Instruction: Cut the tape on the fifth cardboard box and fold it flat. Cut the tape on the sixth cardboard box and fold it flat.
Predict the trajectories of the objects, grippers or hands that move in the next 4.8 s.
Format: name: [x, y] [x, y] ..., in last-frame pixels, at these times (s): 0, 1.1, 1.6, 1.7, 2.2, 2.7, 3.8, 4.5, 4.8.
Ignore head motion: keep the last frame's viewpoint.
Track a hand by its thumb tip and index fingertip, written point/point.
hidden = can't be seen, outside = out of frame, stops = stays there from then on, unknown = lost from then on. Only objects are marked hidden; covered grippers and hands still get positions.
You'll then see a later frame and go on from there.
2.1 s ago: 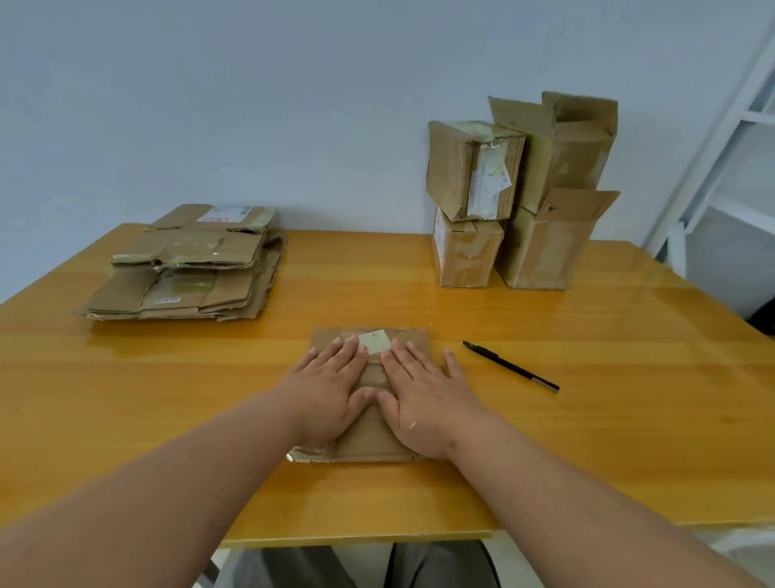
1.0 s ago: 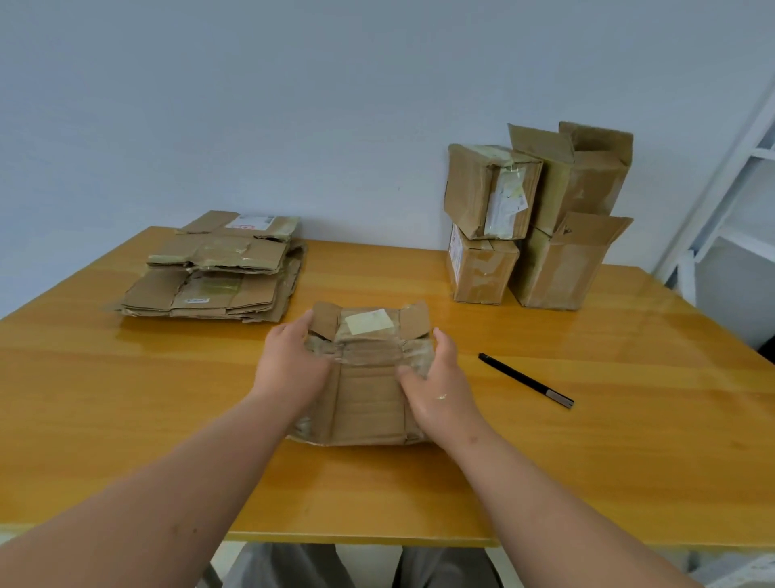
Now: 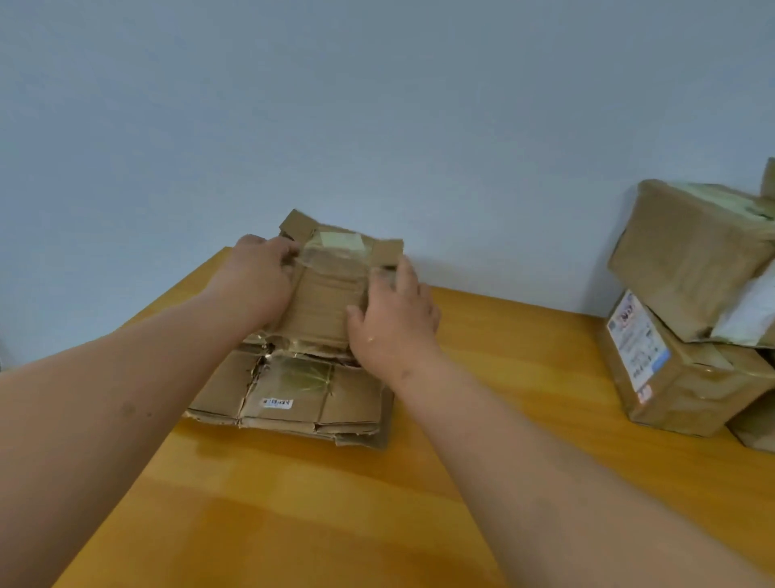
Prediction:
flattened cardboard box with pale sticker: [329, 291] [317, 311] [314, 291] stops
taped cardboard box with shipping label: [700, 261] [700, 261] [700, 261] [700, 261] [700, 261] [711, 263] [574, 505] [579, 506] [573, 508]
left hand: [288, 260]/[297, 242] [379, 306]/[381, 278] [555, 367]/[542, 317] [582, 377]/[569, 322] [656, 305]/[672, 222] [700, 270]/outside outside/[664, 473] [658, 552]/[638, 461] [706, 543]/[628, 479]
right hand: [351, 302]/[373, 269] [432, 348]/[425, 366] [698, 452]/[648, 389] [735, 425]/[720, 442] [747, 328]/outside [710, 297]/outside outside/[720, 496] outside outside

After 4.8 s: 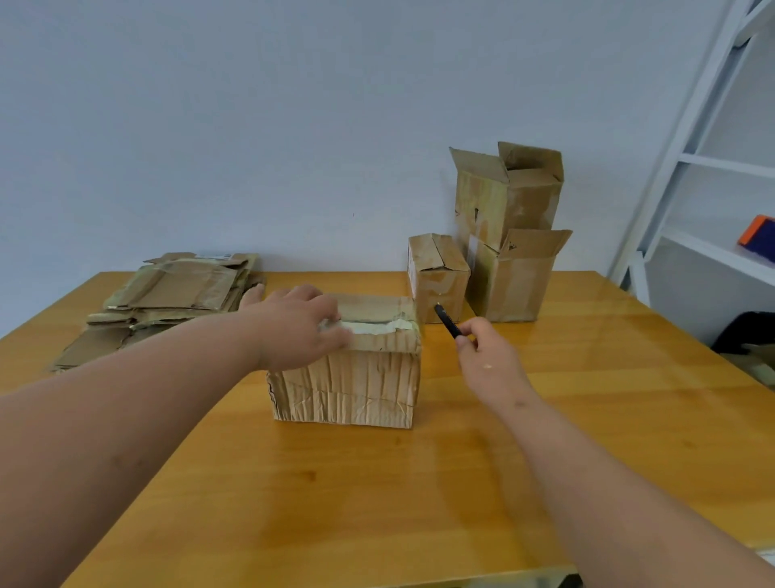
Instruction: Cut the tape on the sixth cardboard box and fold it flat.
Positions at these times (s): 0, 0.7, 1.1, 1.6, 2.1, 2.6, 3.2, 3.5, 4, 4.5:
black utility knife: [463, 339] [447, 335] [445, 331] [445, 333] [447, 349] [480, 340] [367, 279] [299, 293] [301, 300] [345, 303]
left hand: [350, 326]/[340, 321] [408, 336]/[386, 294] [409, 337]/[386, 294] [408, 338]/[385, 293] [410, 339]/[385, 295] [414, 341]/[383, 292] [295, 337]/[294, 291] [291, 337]/[293, 289] [286, 337]/[291, 290] [293, 339]/[292, 290]
right hand: [461, 332]/[451, 338] [448, 328]/[432, 323] [448, 324]/[432, 323] [449, 327]/[433, 332] [449, 343]/[435, 348] [480, 338]/[467, 340] [376, 265]/[356, 273] [306, 279]/[289, 289] [320, 290]/[312, 306] [367, 293]/[358, 312]

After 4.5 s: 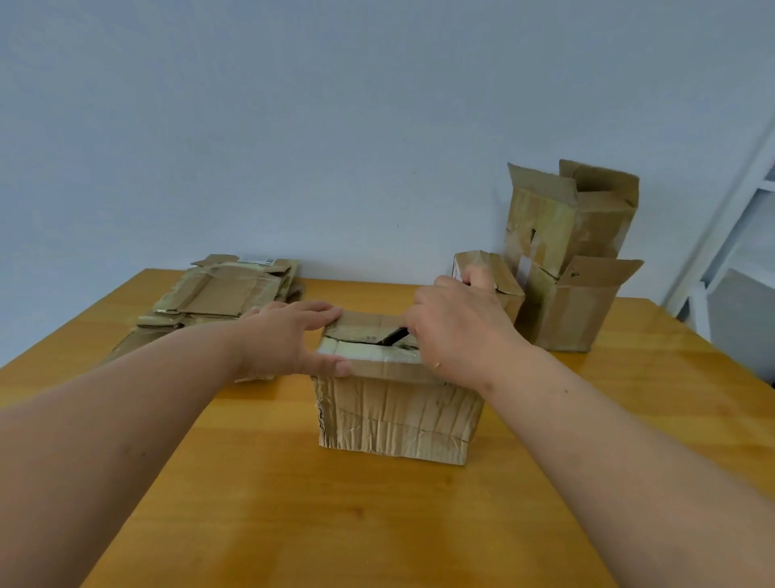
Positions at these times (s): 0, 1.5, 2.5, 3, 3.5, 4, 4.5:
taped cardboard box with shipping label: [396, 388] [400, 388] [381, 387] [391, 411] [404, 396] stops
black utility knife: [406, 331] [488, 337] [451, 342] [468, 338] [501, 381] [494, 376] [497, 394]
left hand: [353, 368]/[344, 309] [361, 373]/[345, 310] [376, 354]/[344, 316] [425, 412]/[426, 351] [453, 396]/[430, 324] stops
right hand: [430, 321]/[418, 341] [523, 329]/[491, 340] [457, 339]/[447, 340] [475, 340]/[464, 340] [512, 386]/[494, 368] [515, 387]/[487, 370] [522, 407]/[490, 391]

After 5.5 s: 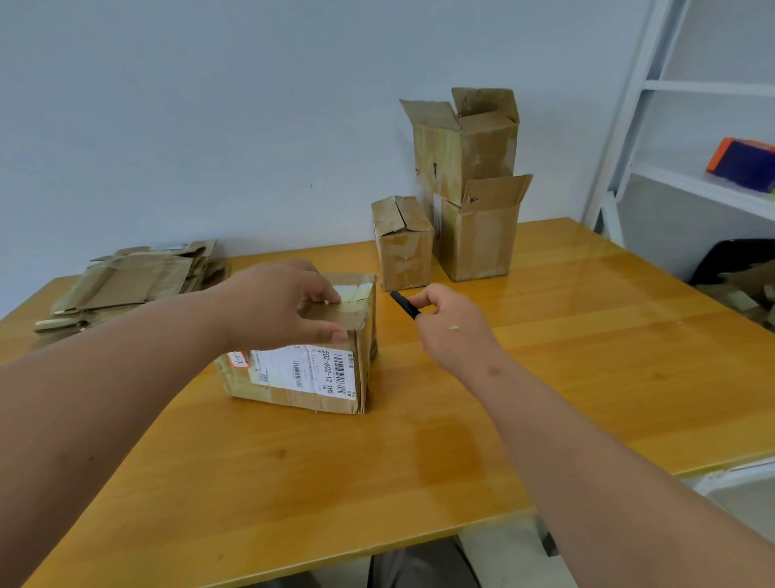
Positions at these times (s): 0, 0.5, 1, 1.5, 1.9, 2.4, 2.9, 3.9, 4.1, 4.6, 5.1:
taped cardboard box with shipping label: [299, 342] [296, 342] [293, 335] [296, 331] [298, 324] [298, 322] [298, 315] [295, 310] [292, 307] [283, 277] [284, 339]
black utility knife: [418, 316] [430, 351] [401, 334] stops
left hand: [351, 334]/[344, 299] [349, 335]/[338, 287] [314, 308]/[306, 285] [270, 319]/[263, 270] [273, 340]/[274, 281] [259, 272]/[242, 267] [235, 237]/[231, 268] [233, 255]/[221, 280] [210, 256]/[207, 273] [188, 258]/[185, 218] [179, 330]/[215, 299]
right hand: [430, 322]/[404, 308] [445, 363]/[428, 345] [340, 295]/[346, 270] [341, 266]/[354, 279] [354, 224]/[361, 259] [350, 228]/[353, 256] [352, 220]/[356, 248] [344, 271]/[355, 259] [364, 273]/[362, 266] [359, 244]/[348, 231] [334, 371]/[321, 308]

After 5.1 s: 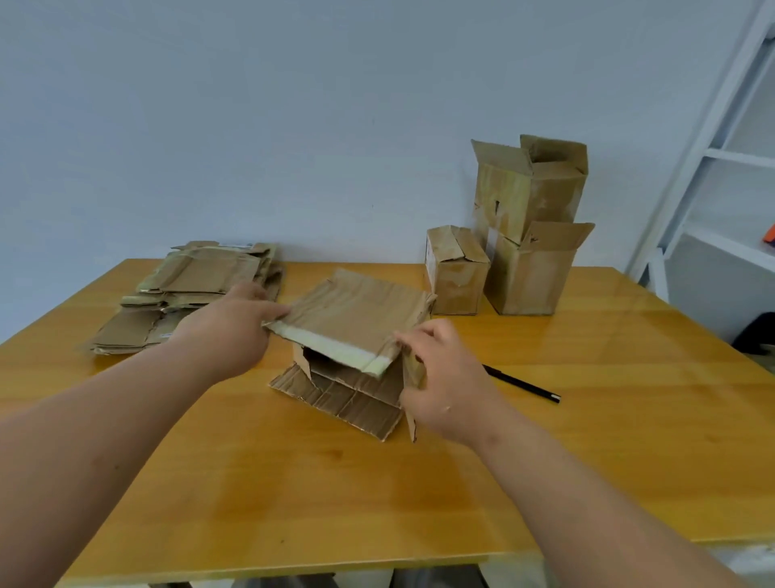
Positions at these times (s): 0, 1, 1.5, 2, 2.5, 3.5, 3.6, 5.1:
taped cardboard box with shipping label: [354, 346] [358, 343] [361, 330] [348, 341] [356, 343] [325, 356] [328, 357] [384, 334]
black utility knife: [517, 382] [517, 382] [517, 382] [517, 382] [517, 382] [517, 382] [517, 382] [491, 372]
left hand: [259, 323]/[291, 300] [317, 358]/[285, 290] [295, 334]/[297, 283] [292, 358]/[292, 295] [279, 341]/[298, 291] [348, 379]/[366, 339] [338, 383]/[375, 351] [373, 375]/[416, 314]
right hand: [402, 382]/[393, 322] [406, 362]/[396, 322] [433, 334]/[414, 304] [399, 378]/[390, 335] [385, 376]/[377, 350] [414, 385]/[406, 393] [417, 372]/[407, 365] [479, 359]/[479, 367]

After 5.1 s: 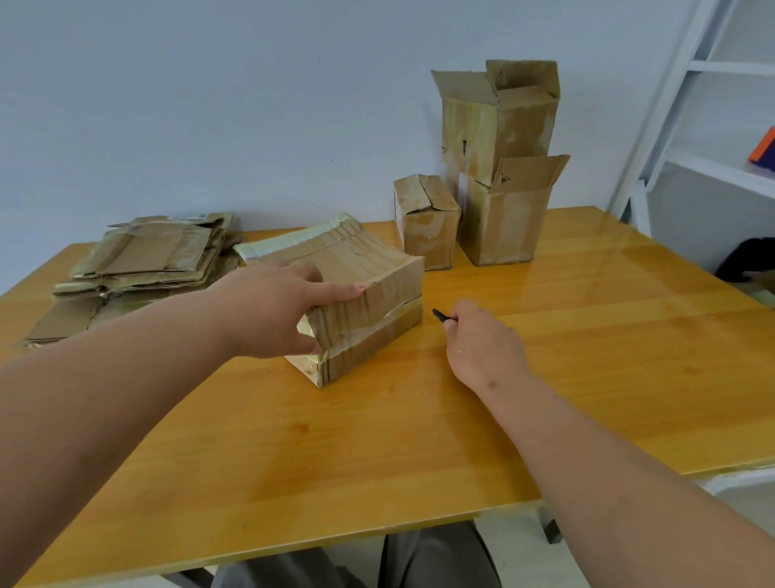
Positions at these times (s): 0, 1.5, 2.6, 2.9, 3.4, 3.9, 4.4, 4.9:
taped cardboard box with shipping label: [340, 297] [339, 294] [337, 302] [322, 301] [331, 301] [328, 301] stops
black utility knife: [457, 326] [391, 338] [378, 369] [416, 352] [405, 341] [393, 344] [390, 354] [397, 376]
left hand: [333, 342]/[373, 271] [319, 336]/[367, 270] [330, 310]/[367, 277] [386, 301]/[391, 261] [388, 284]/[396, 257] [383, 284]/[393, 260] [382, 285]/[393, 262] [383, 290]/[411, 261]
right hand: [450, 314]/[452, 322] [387, 328]/[385, 337] [387, 363]/[376, 358] [408, 347]/[403, 336] [393, 341]/[387, 334] [392, 338]/[386, 326] [391, 350]/[388, 343] [411, 386]/[393, 364]

